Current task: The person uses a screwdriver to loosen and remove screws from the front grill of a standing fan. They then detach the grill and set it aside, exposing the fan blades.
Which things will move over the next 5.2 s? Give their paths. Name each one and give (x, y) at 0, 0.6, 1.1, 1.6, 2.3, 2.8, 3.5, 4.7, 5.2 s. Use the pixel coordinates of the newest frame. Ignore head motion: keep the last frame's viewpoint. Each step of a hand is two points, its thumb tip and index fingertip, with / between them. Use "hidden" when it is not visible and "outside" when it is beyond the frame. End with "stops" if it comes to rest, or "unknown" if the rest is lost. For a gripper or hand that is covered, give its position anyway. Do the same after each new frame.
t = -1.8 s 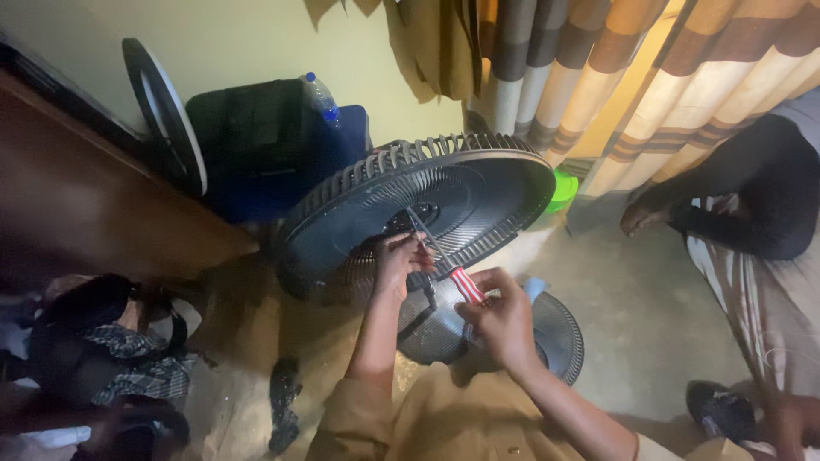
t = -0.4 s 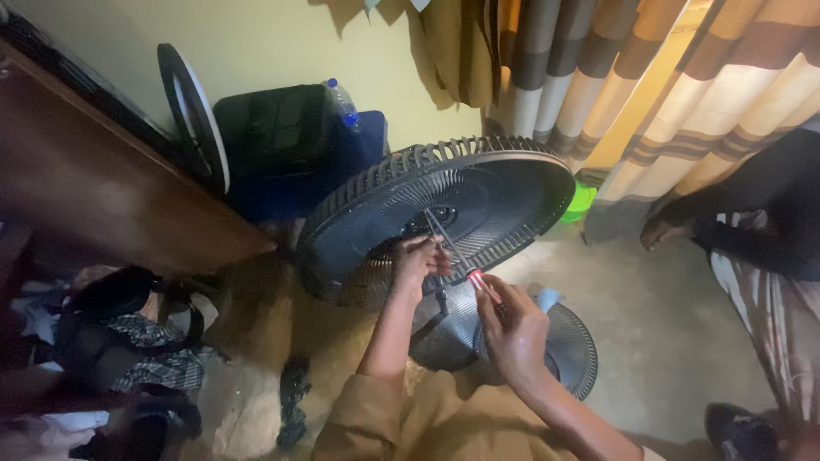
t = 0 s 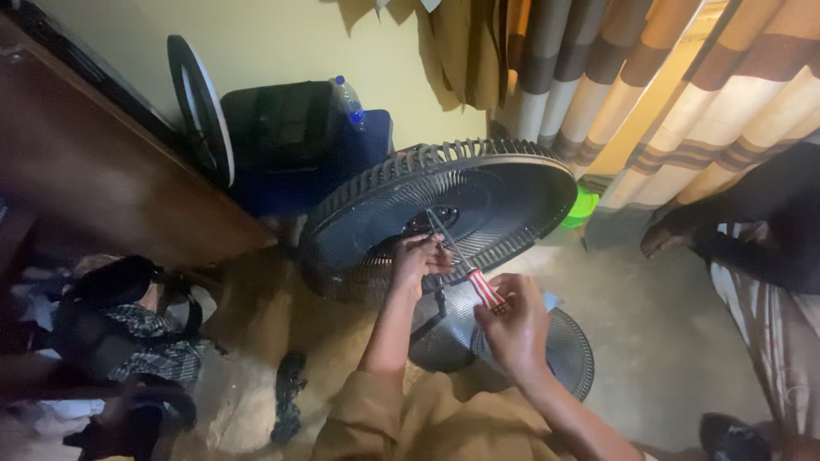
screwdriver with red-and-white striped handle: (477, 278) (470, 279) (474, 281) (465, 282) (459, 282) (463, 279) (453, 281) (461, 281) (454, 288)
left hand: (438, 236)/(443, 241) (436, 234)/(443, 240) (441, 237)/(440, 252) (452, 258)/(465, 267) (443, 269)/(460, 266) (443, 271)/(460, 267) (448, 259)/(455, 266) (444, 258)/(454, 259) (447, 264)/(449, 263)
right hand: (483, 305)/(498, 285) (473, 312)/(487, 290) (490, 284)/(480, 305) (486, 290)/(473, 303) (481, 301)/(471, 301) (485, 301)/(453, 306) (449, 323)/(463, 294) (481, 296)/(469, 289) (456, 320)/(462, 287)

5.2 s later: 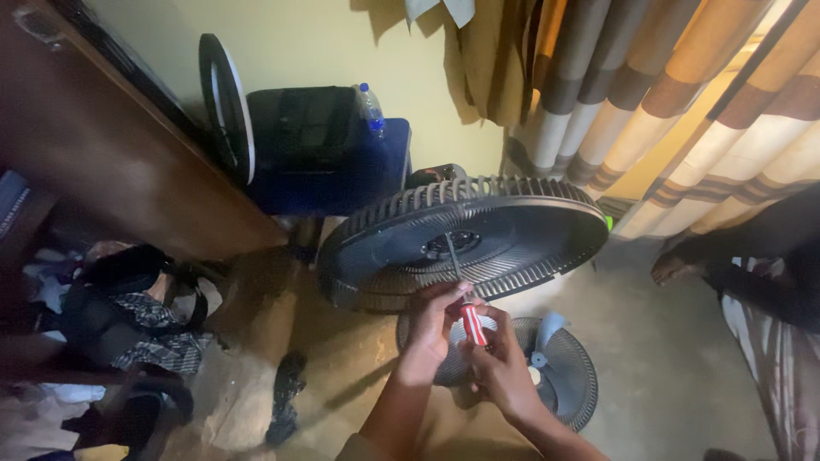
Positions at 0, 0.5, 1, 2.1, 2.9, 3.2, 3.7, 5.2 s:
left hand: (463, 288)/(465, 287) (437, 252)/(446, 248) (438, 242)/(442, 235) (454, 260)/(457, 268) (473, 285)/(479, 298) (445, 266)/(453, 270) (439, 252)/(438, 239) (438, 252)/(436, 240)
right hand: (470, 347)/(478, 313) (471, 348)/(477, 307) (474, 346)/(480, 302) (486, 316)/(475, 315) (470, 345)/(490, 313) (468, 347)/(475, 322) (472, 341)/(483, 314) (477, 339)/(486, 311)

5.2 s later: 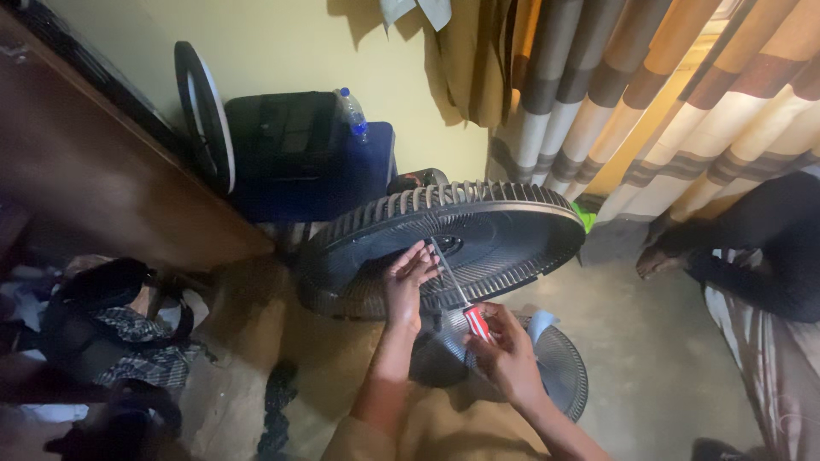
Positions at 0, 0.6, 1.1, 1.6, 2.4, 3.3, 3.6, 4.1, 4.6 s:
left hand: (426, 255)/(424, 242) (425, 254)/(423, 243) (425, 254)/(423, 243) (425, 255)/(421, 242) (439, 272)/(441, 270) (440, 271)/(440, 263) (443, 272)/(442, 272) (442, 270)/(441, 271) (439, 291)/(447, 291)
right hand: (467, 341)/(475, 313) (471, 338)/(479, 306) (470, 342)/(479, 309) (472, 341)/(479, 310) (466, 331)/(474, 306) (475, 335)/(481, 310) (469, 326)/(463, 322) (466, 321)/(460, 334) (467, 324)/(461, 335)

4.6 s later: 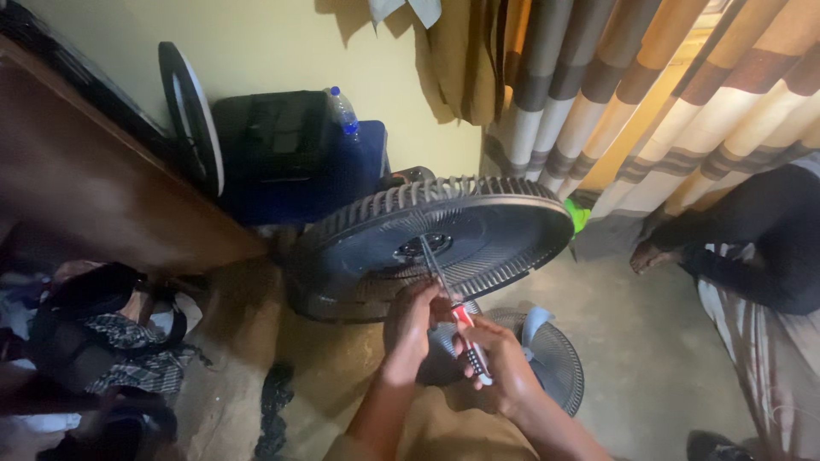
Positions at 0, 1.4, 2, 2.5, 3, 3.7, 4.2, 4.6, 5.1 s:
screwdriver with red-and-white striped handle: (460, 314) (732, 350) (788, 433) (545, 343) (496, 319) (504, 354) (497, 351) stops
left hand: (434, 287)/(442, 287) (454, 308)/(461, 314) (460, 326)/(467, 327) (476, 340)/(490, 343) (458, 324)/(462, 321) (436, 296)/(441, 290) stops
right hand: (463, 321)/(457, 331) outside outside (509, 349)/(516, 340) (480, 331)/(478, 323) (501, 367)/(501, 345) (498, 367)/(491, 341) (498, 365)/(493, 339) (503, 364)/(499, 341)

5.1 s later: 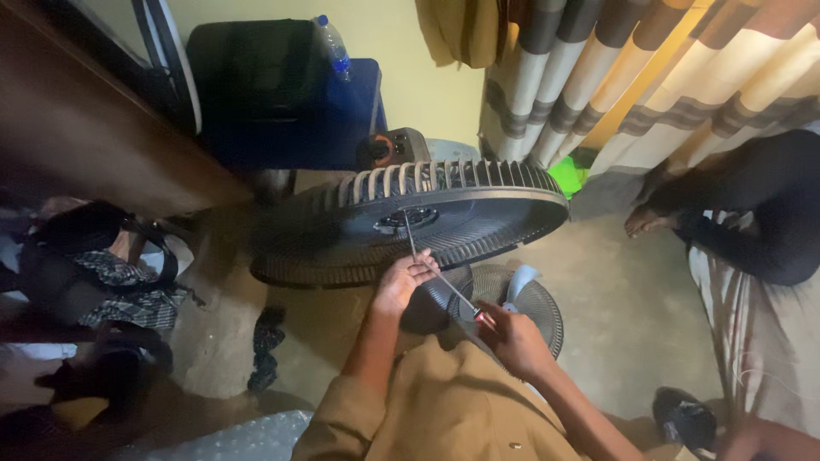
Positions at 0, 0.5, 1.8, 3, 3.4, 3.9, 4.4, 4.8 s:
screwdriver with red-and-white striped handle: (478, 314) (466, 316) (434, 308) (438, 297) (443, 295) (439, 297) (436, 298) (432, 297)
left hand: (416, 255)/(427, 253) (413, 253)/(424, 248) (409, 241)/(418, 238) (391, 247)/(403, 246) (419, 242)/(422, 251) stops
right hand: (481, 329)/(479, 307) (464, 331)/(463, 322) (433, 313)/(427, 311) (438, 321)/(441, 303) (441, 317)/(454, 309) (440, 316)/(449, 311) (430, 317)/(440, 314) (443, 303)/(428, 315)

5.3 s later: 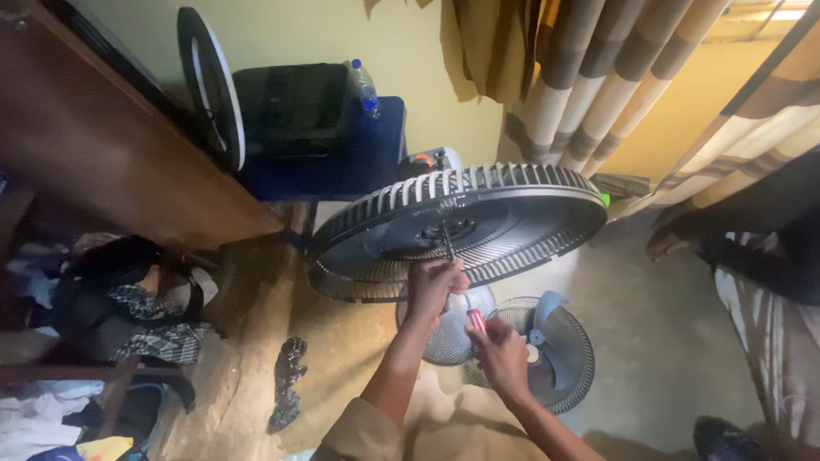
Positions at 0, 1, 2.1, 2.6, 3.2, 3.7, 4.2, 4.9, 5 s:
left hand: (459, 263)/(463, 275) (461, 263)/(466, 273) (463, 261)/(464, 273) (457, 285)/(469, 302) (455, 295)/(462, 300) (459, 289)/(465, 294) (461, 288)/(465, 295) (458, 285)/(463, 287) (456, 284)/(460, 285)
right hand: (472, 329)/(480, 341) (459, 332)/(461, 334) (476, 321)/(461, 335) (479, 324)/(471, 327) (474, 325)/(459, 336) (460, 341)/(455, 338) (461, 337)/(455, 333) (466, 332)/(457, 342) (460, 329)/(455, 340)

